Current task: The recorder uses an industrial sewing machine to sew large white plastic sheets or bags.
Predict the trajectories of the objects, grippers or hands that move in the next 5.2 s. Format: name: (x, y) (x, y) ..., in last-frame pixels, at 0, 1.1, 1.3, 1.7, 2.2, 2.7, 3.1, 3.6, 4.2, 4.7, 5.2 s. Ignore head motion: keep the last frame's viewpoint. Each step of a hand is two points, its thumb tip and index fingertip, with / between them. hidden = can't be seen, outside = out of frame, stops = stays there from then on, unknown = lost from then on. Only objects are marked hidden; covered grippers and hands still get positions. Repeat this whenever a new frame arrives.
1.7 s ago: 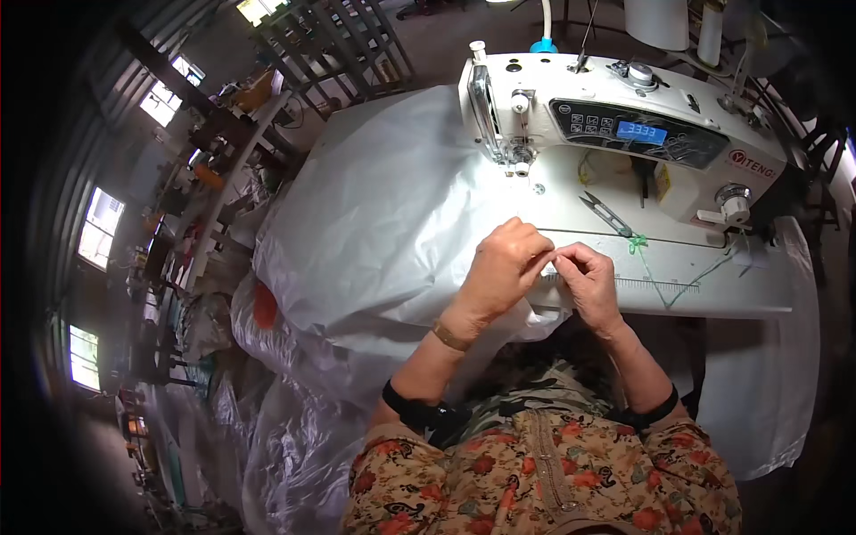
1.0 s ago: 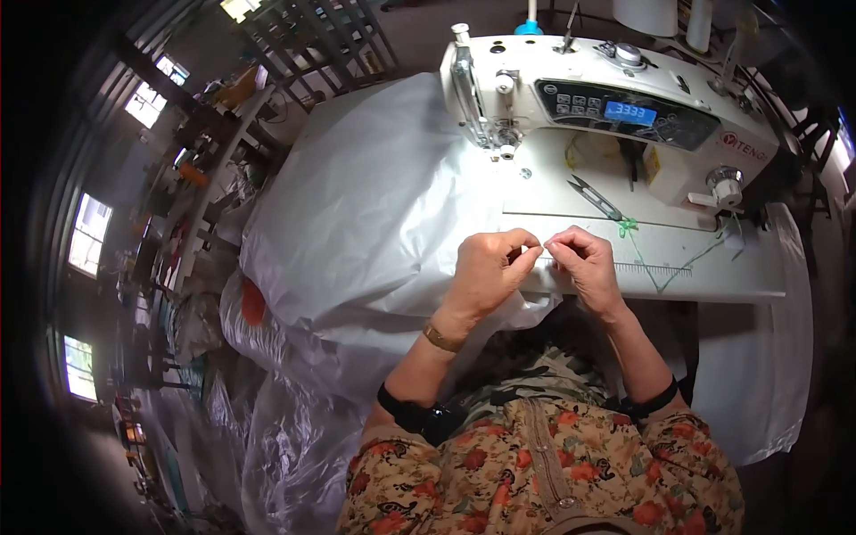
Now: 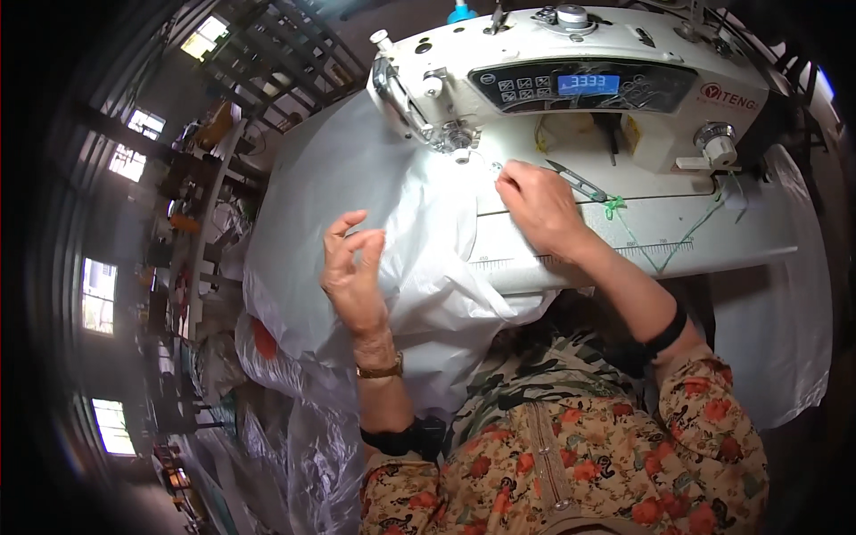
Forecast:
white sewing thread: (492, 169) (465, 149) (464, 149) (461, 148) (461, 148) (462, 148) (463, 148) (463, 146) (454, 151) stops
left hand: (381, 238)/(379, 232) (418, 167)/(420, 173) (417, 162)/(422, 162) (414, 163)/(418, 163) (417, 162)/(420, 158) (418, 163)/(423, 160) stops
right hand: (502, 183)/(508, 180) (485, 164)/(485, 160) (484, 165)/(484, 161) (482, 166)/(483, 161) (483, 164)/(483, 160) (484, 164)/(484, 161) (485, 165)/(486, 162) (485, 159)/(478, 155) (470, 156)/(465, 154) (459, 160)/(457, 151) (458, 157)/(460, 161)

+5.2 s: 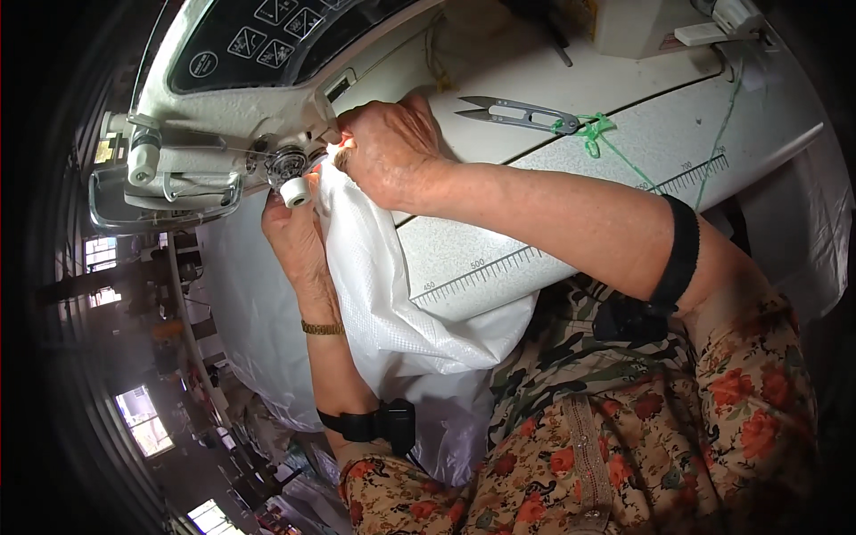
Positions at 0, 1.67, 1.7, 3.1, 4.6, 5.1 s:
left hand: (307, 179)/(308, 174) (320, 167)/(320, 165) (320, 167)/(319, 166) (346, 172)/(347, 167) (341, 164)/(337, 168) (340, 162)/(338, 169)
right hand: (343, 153)/(350, 154) (346, 159)/(358, 148) (346, 159)/(358, 148) (375, 171)/(371, 159) stops

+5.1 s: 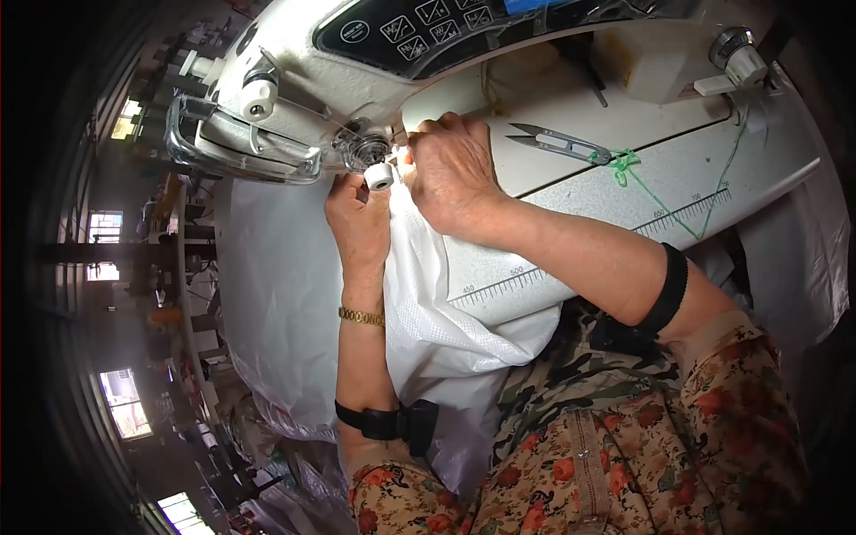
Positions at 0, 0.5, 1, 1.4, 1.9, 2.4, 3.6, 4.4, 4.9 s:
left hand: (385, 169)/(380, 175) (384, 171)/(376, 176) (383, 171)/(377, 173) (383, 175)/(373, 180) (384, 167)/(378, 168) (386, 169)/(380, 166) (386, 177)/(381, 177) (370, 184)/(374, 184) (370, 182)/(376, 180)
right hand: (422, 176)/(417, 167) (420, 175)/(420, 164) (422, 176)/(417, 168) (419, 175)/(414, 167) (420, 176)/(416, 165) (409, 172)/(412, 154) (426, 169)/(428, 160) (417, 204)/(422, 197) (418, 183)/(426, 175)

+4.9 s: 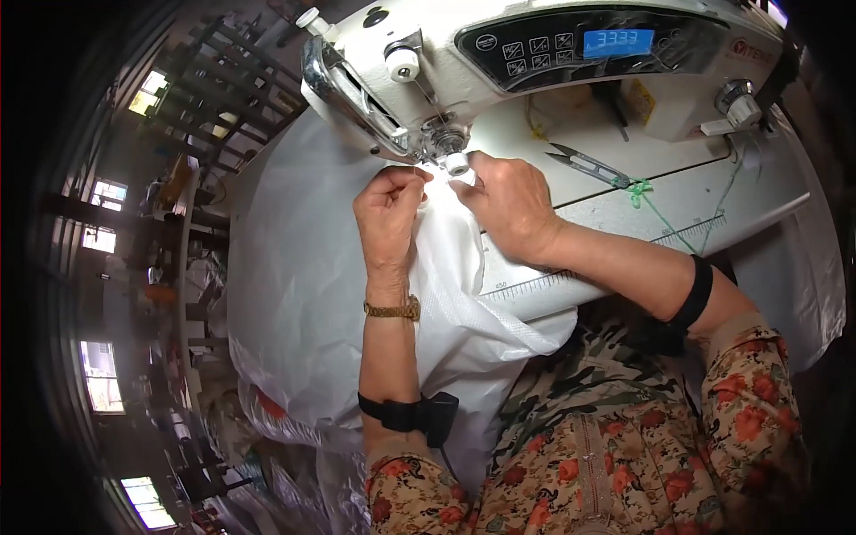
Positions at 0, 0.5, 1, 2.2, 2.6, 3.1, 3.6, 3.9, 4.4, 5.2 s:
large white plastic bag: (356, 267) (356, 267) (356, 267) (356, 267) (356, 267) (356, 267) (356, 267) (356, 267) (356, 267) (353, 298)
white sewing thread: (437, 179) (436, 176) (434, 174) (439, 178) (437, 177) (432, 172) (429, 173) (425, 172) (434, 173) (471, 162)
left hand: (416, 180)/(422, 179) (414, 178)/(420, 177) (416, 178)/(418, 176) (432, 181)/(425, 179) (427, 177)/(422, 173) (422, 176)/(416, 173) (416, 175)/(411, 176) (407, 174)/(404, 176) (418, 176)/(415, 176) (463, 250)/(455, 239)
right hand: (461, 187)/(468, 182) (451, 178)/(468, 176) (469, 197)/(466, 186) (452, 191)/(461, 183) (445, 185)/(473, 191) (437, 173)/(456, 182) (428, 171)/(436, 167) (432, 176)/(439, 177) (446, 165)/(448, 169) (494, 188)/(491, 181)

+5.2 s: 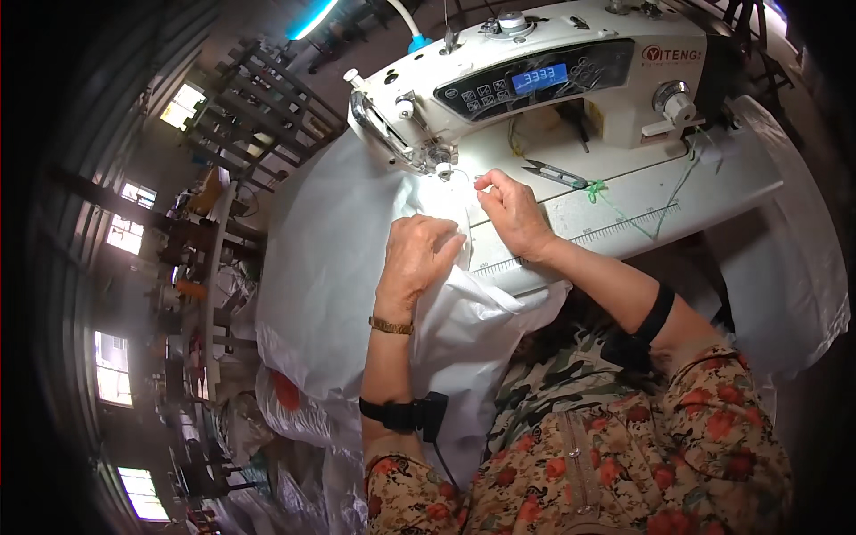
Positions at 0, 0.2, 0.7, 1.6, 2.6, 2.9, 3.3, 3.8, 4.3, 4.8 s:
large white plastic bag: (372, 274) (368, 276) (364, 287) (372, 270) (385, 298) (389, 298) (393, 307) (394, 326) (398, 342) (387, 356)
left hand: (459, 241)/(454, 234) (474, 254)/(461, 237) (461, 247)/(459, 237) (454, 252)/(455, 227) (512, 387)/(505, 371) (534, 376)/(527, 348) (376, 452)/(378, 441) (431, 458)/(430, 439) (520, 389)/(505, 377) (517, 402)/(508, 405)
right hand: (482, 194)/(482, 190) (480, 192)/(481, 182) (489, 202)/(489, 201) (477, 214)/(474, 208) (564, 276)/(559, 267) (544, 293)/(544, 258) (529, 409)/(506, 395) (523, 435)/(508, 419) (552, 393)/(545, 370) (547, 383)/(526, 368)

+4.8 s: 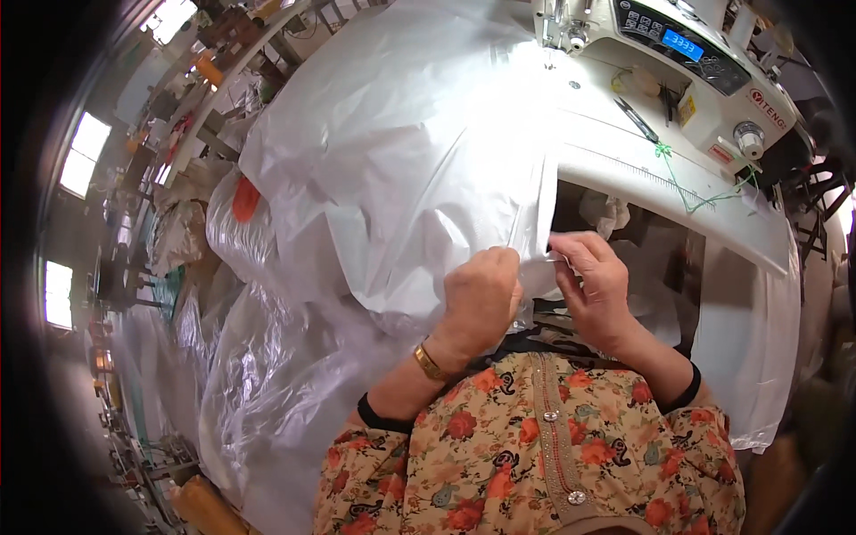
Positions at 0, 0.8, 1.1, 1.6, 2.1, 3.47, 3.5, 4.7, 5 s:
large white plastic bag: (421, 160) (423, 151) (421, 153) (424, 157) (424, 161) (419, 165) (420, 166) (409, 138) (400, 139)
left hand: (515, 280)/(507, 277) (504, 257)/(496, 241) (521, 252)/(511, 252) (526, 248)/(515, 254) (519, 243)/(508, 247) (541, 248)/(537, 253) (541, 248)/(538, 253) (502, 226)/(490, 228) (505, 253)/(494, 261)
right hand: (560, 270)/(553, 241) (514, 258)/(509, 277) (508, 269)/(508, 287) (499, 286)/(511, 298) (506, 285)/(498, 300) (538, 299)/(537, 302) (538, 302)/(539, 303) (446, 259)/(433, 249) (491, 250)/(488, 237)

